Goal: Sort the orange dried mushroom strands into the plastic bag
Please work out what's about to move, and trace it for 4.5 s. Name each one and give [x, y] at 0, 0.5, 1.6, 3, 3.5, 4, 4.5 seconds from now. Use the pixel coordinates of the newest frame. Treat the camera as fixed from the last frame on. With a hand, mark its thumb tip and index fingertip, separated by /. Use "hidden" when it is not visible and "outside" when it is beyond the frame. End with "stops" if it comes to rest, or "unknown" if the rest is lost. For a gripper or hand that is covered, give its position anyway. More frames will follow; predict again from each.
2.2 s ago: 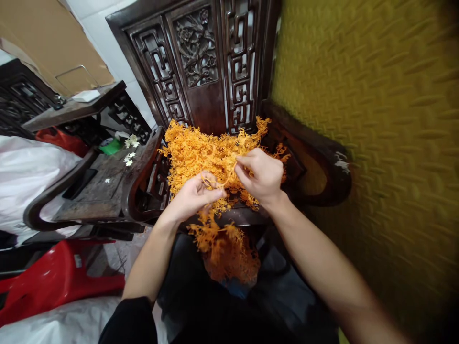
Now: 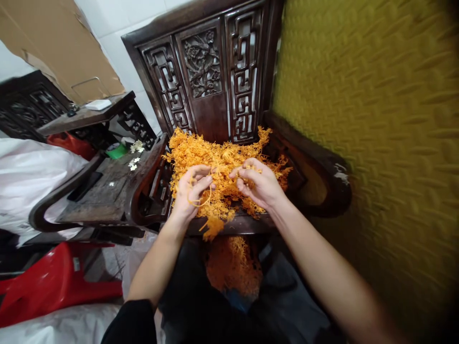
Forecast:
branching orange sprig: [215, 196] [217, 195] [205, 199] [223, 183] [206, 175] [210, 178] [207, 181]
left hand: [215, 178]/[209, 170] [212, 179]/[211, 176] [199, 176]/[184, 182] [214, 184]/[210, 185] [205, 177]/[200, 176] [208, 176]/[205, 172] [184, 171]/[183, 168]
right hand: [237, 170]/[243, 165] [217, 177]/[217, 178] [246, 155]/[249, 157] [229, 180]/[220, 173] [225, 170]/[223, 168] [223, 171]/[223, 167] [214, 192]/[224, 192]

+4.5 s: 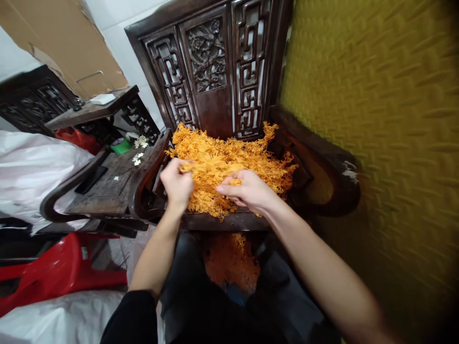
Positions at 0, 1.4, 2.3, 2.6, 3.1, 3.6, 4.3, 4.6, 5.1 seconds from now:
branching orange sprig: [209, 177] [217, 184] [214, 183] [214, 183] [204, 178] [212, 183] [215, 183] [214, 186] [208, 183]
handful of small orange pieces: hidden hidden hidden hidden [284, 165] [262, 169] [235, 174] [244, 171] [262, 166]
left hand: [186, 167]/[186, 164] [208, 179]/[199, 178] [212, 169]/[204, 171] [211, 171]/[202, 178] [178, 156]/[175, 163] [200, 162]/[196, 167] [201, 173]/[191, 181] [200, 179]/[188, 192] [193, 170]/[183, 184]
right hand: [216, 188]/[226, 189] [223, 173]/[225, 171] [217, 174]/[220, 170] [221, 168]/[223, 178] [276, 144]/[277, 153] [231, 166]/[226, 173] [235, 159]/[232, 162] [238, 156]/[242, 166] [233, 166]/[226, 165]

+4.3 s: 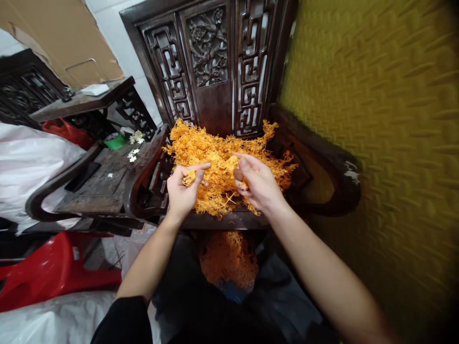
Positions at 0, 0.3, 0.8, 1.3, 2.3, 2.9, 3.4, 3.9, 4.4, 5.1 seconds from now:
branching orange sprig: [217, 182] [217, 185] [209, 182] [194, 178] [187, 177] [211, 192] [222, 196] [218, 195] [208, 190] [211, 196]
handful of small orange pieces: [237, 172] [248, 169] [266, 165] [286, 159] [255, 175] hidden hidden hidden [269, 168] [234, 188]
left hand: [203, 171]/[191, 179] [202, 177]/[188, 191] [195, 168]/[183, 182] [171, 165]/[164, 180] [156, 157]/[151, 170] [200, 173]/[185, 186] [207, 184]/[198, 197] [201, 174]/[190, 187] [188, 169]/[177, 182] [197, 171]/[188, 183]
right hand: [239, 157]/[234, 160] [241, 154]/[245, 164] [236, 164]/[229, 163] [260, 154]/[263, 163] [248, 161]/[254, 167] [226, 172]/[221, 168] [226, 164]/[232, 175] [237, 169]/[232, 164] [265, 146]/[265, 160] [215, 194]/[217, 191]

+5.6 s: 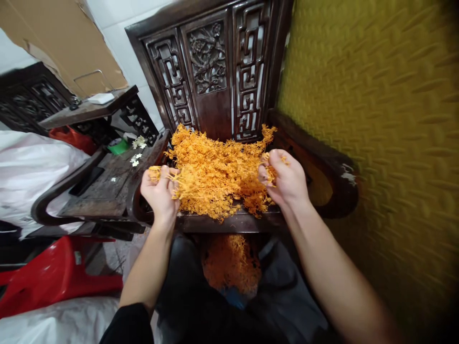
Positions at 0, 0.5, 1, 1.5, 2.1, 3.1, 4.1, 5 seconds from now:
branching orange sprig: [194, 183] [210, 199] [203, 200] [184, 212] [206, 211] [223, 212] [211, 224] [227, 203]
handful of small orange pieces: [270, 172] [259, 177] [249, 182] [277, 169] [230, 191] [237, 185] [298, 151] [268, 167]
left hand: [172, 163]/[165, 174] [194, 168]/[185, 177] [185, 165]/[179, 174] [194, 169]/[183, 176] [207, 170]/[200, 175] [220, 191]/[208, 195] [219, 193]/[216, 197] [202, 172]/[200, 170]
right hand: [263, 153]/[265, 161] [225, 176]/[221, 175] [243, 163]/[245, 162] [267, 144]/[270, 162] [211, 200]/[208, 196] [218, 189]/[217, 170] [288, 142]/[285, 152] [269, 146]/[263, 156]

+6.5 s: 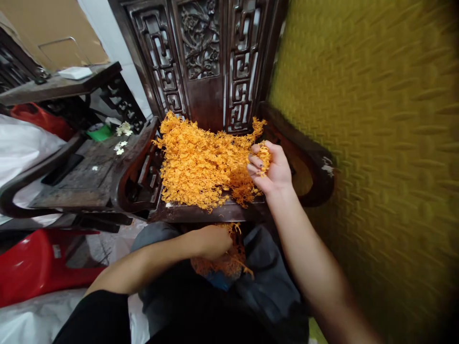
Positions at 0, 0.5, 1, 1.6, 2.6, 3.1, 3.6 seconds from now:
handful of small orange pieces: [263, 159] [237, 172] [238, 167] [221, 170] [116, 297] hidden hidden
left hand: [230, 260]/[230, 263] [233, 193]/[226, 200] [228, 203]/[228, 214] [246, 193]/[229, 154] unknown
right hand: [265, 136]/[261, 150] [233, 153]/[233, 151] [231, 154]/[226, 153] [223, 157]/[215, 160] [234, 170]/[192, 177] [228, 168]/[215, 158] [239, 200]/[235, 191]

